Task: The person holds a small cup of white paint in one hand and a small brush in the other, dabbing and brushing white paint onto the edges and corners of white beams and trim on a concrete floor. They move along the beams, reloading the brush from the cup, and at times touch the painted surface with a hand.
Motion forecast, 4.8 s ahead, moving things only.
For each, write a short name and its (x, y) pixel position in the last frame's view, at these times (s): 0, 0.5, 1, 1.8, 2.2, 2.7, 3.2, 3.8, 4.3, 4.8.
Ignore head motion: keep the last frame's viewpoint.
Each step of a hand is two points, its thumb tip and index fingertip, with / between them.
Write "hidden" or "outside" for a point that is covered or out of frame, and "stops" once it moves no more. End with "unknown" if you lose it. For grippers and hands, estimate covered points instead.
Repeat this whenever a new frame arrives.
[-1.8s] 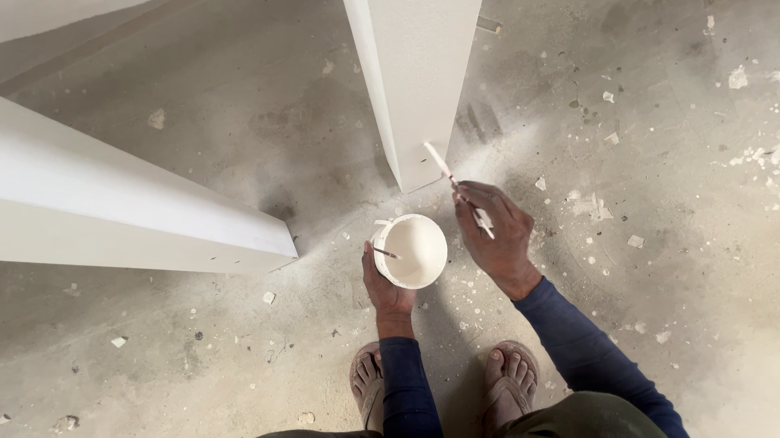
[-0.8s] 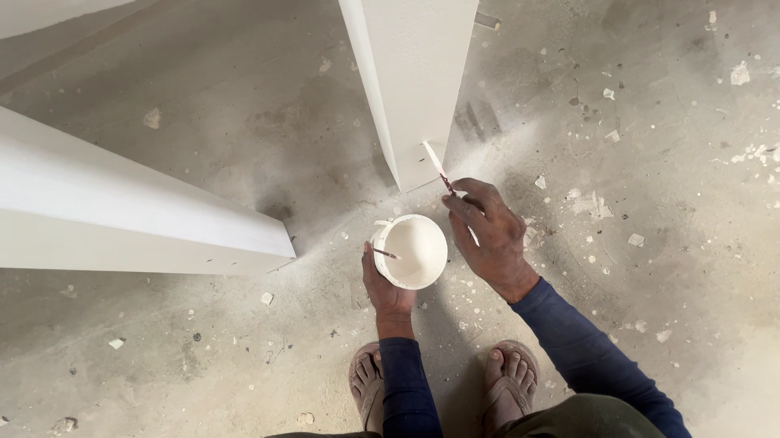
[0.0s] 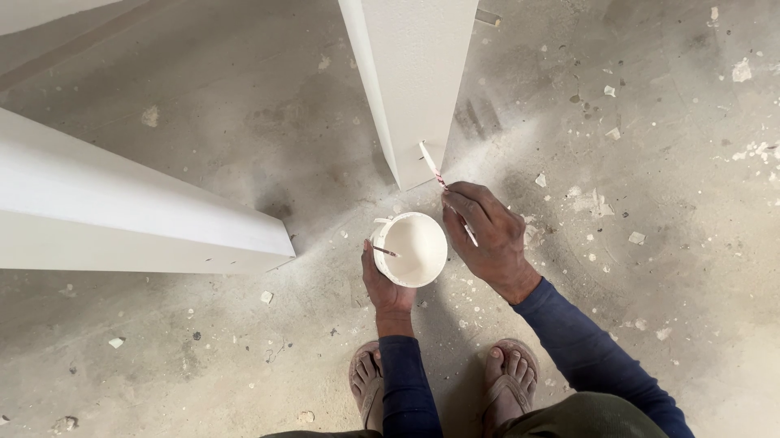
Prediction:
small white paint cup: (409, 249) (408, 250) (414, 245) (417, 240) (418, 240) (418, 243) (419, 243) (418, 244) (423, 241) (432, 243)
thin paintbrush with white-coated ends: (447, 192) (457, 190) (474, 256) (480, 257) (487, 252) (485, 259) (484, 258) (480, 251) (490, 242) (490, 206)
left hand: (366, 243)/(385, 227) (364, 244)/(384, 227) (368, 238)/(387, 221) (372, 235)/(391, 219) (371, 235)/(390, 218) (371, 238)/(391, 221) (372, 237)/(392, 220) (373, 239)/(393, 222) (378, 236)/(398, 220) (388, 237)/(409, 222)
right hand: (447, 207)/(447, 194) (454, 199)/(459, 188) (473, 260)/(474, 252) (476, 262)/(476, 254) (496, 251)/(490, 242) (487, 268)/(483, 262) (489, 272)/(483, 270) (488, 265)/(487, 262) (493, 254)/(492, 248) (496, 218)/(494, 213)

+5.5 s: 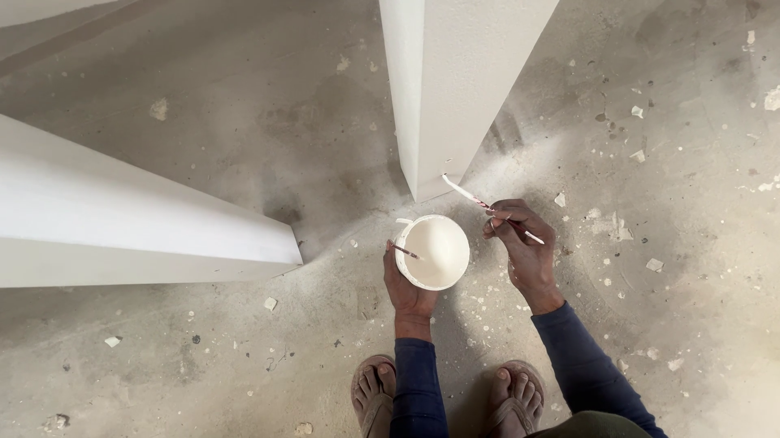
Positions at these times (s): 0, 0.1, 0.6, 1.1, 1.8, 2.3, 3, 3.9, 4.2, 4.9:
small white paint cup: (431, 252) (432, 253) (431, 255) (431, 255) (427, 257) (425, 259) (424, 259) (421, 260) stops
thin paintbrush with white-coated ends: (492, 211) (492, 210) (479, 214) (466, 217) (461, 225) (458, 225) (514, 223) (489, 167) (482, 164) (460, 249)
left hand: (387, 245)/(409, 231) (388, 245)/(408, 230) (387, 247)/(408, 231) (387, 248)/(408, 234) (385, 249)/(408, 234) (383, 251)/(406, 236) (381, 252)/(402, 236) (376, 254)/(398, 238) (376, 254)/(397, 238) (370, 255)/(397, 236)
right hand: (497, 221)/(494, 218) (496, 219)/(492, 214) (479, 223)/(481, 214) (465, 237)/(462, 225) (461, 239)/(457, 229) (460, 239)/(456, 228) (515, 231)/(513, 225) (452, 191)/(480, 157) (452, 186)/(476, 160) (444, 276)/(448, 254)

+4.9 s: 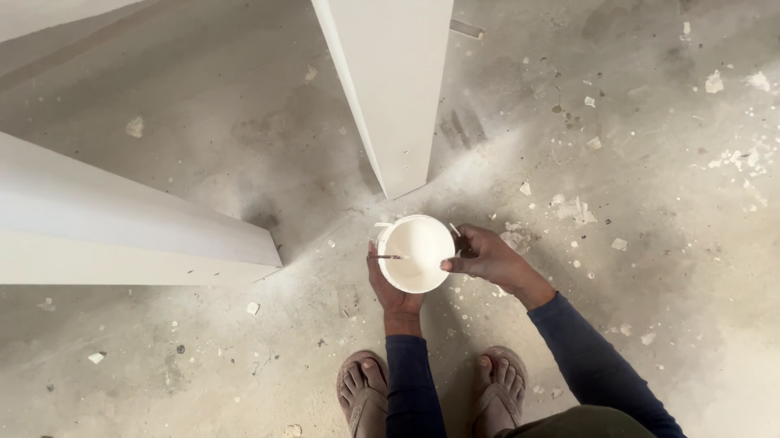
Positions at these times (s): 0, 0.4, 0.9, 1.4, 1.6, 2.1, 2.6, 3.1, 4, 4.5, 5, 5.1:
small white paint cup: (416, 253) (404, 256) (402, 259) (403, 264) (406, 263) (409, 266) (410, 272) (556, 311) (714, 302) outside outside outside
thin paintbrush with white-coated ends: (459, 238) (478, 222) (472, 153) (490, 157) (479, 156) (479, 146) (616, 270) outside outside outside outside outside
left hand: (370, 245)/(397, 227) (362, 247)/(390, 226) (362, 251)/(386, 231) (362, 255)/(387, 236) (365, 254)/(390, 235) (368, 256)/(393, 239) (375, 265)/(397, 242) (522, 278)/(547, 269) (714, 273)/(742, 280) outside outside outside
right hand: (442, 265)/(447, 243) (458, 245)/(457, 231) (433, 188)/(469, 164) (466, 171)/(481, 165) (448, 177)/(472, 166) (438, 167)/(470, 147) (612, 267)/(595, 299) outside outside/(570, 430) outside outside outside

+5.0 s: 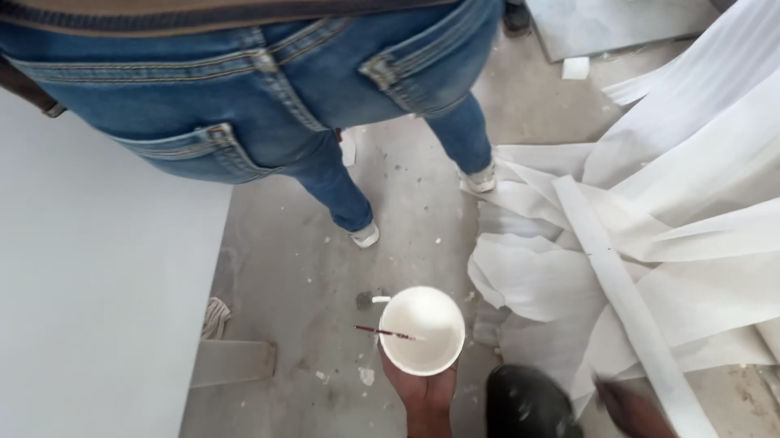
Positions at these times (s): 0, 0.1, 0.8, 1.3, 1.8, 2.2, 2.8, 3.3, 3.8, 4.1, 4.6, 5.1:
small white paint cup: (420, 331) (422, 304) (418, 299) (415, 295) (405, 290) (413, 288) (415, 288) (416, 286) (418, 284) (425, 283) (427, 281) (417, 290)
thin paintbrush with white-coated ends: (564, 345) (553, 332) (479, 241) (494, 234) (440, 262) (432, 265) (437, 264) (441, 270) (441, 271) (458, 268) (471, 261) (465, 273)
right hand: (598, 382)/(596, 380) (580, 320)/(577, 312) (509, 231)/(496, 237) (509, 227)/(500, 239) (445, 262)/(436, 256) (432, 269)/(427, 262) (434, 270)/(433, 262) (438, 270)/(444, 268) (443, 274)/(440, 266) (461, 270)/(461, 266) (472, 266)/(475, 259) (462, 267)/(461, 258)

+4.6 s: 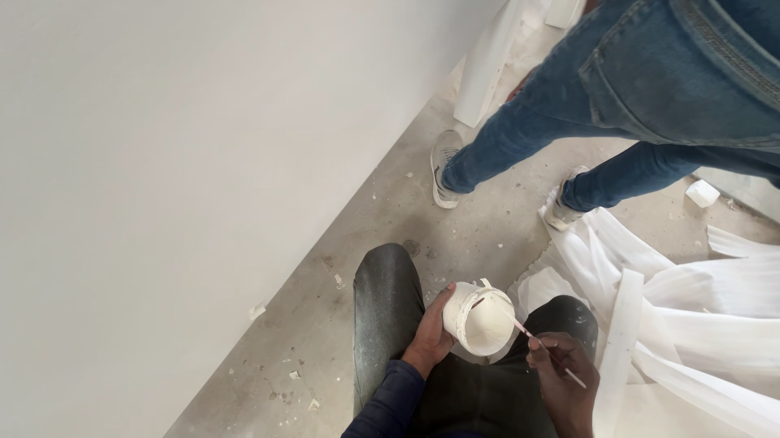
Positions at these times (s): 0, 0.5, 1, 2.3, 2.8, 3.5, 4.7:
small white paint cup: (479, 319) (468, 321) (469, 290) (514, 184) (506, 183) (488, 192) (498, 194)
thin paintbrush with white-coated ends: (536, 341) (520, 343) (514, 332) (553, 177) (545, 181) (535, 172) (513, 142)
left hand: (450, 285)/(473, 289) (434, 289)/(462, 289) (432, 259)/(468, 255) (490, 159)/(512, 167) (482, 160)/(504, 169) (469, 177)/(490, 177) (475, 178)/(496, 178)
right hand: (535, 345)/(540, 341) (524, 337)/(526, 328) (519, 331)/(524, 326) (560, 169)/(552, 171) (549, 176)/(545, 178) (546, 170)/(539, 174) (520, 143)/(515, 143)

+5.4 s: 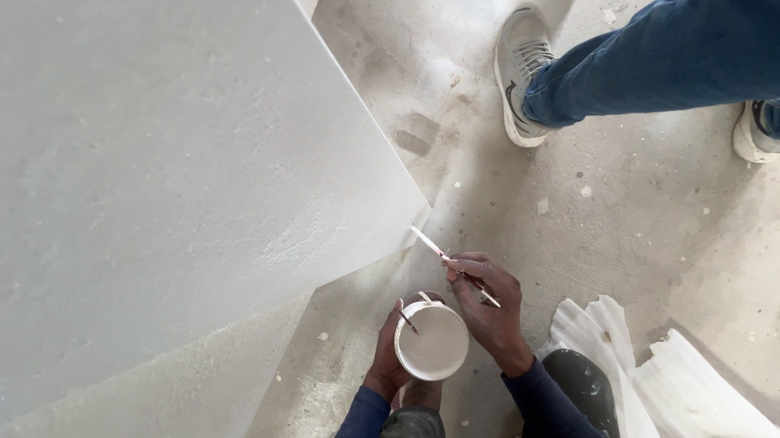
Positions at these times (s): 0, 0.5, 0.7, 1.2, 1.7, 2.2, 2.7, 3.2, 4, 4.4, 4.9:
right hand: (451, 273)/(450, 260) (447, 274)/(448, 262) (447, 276)/(448, 263) (451, 273)/(451, 260) (450, 274)/(450, 260) (451, 287)/(448, 275) (449, 280)/(448, 265) (452, 278)/(453, 264) (466, 266)/(461, 256) stops

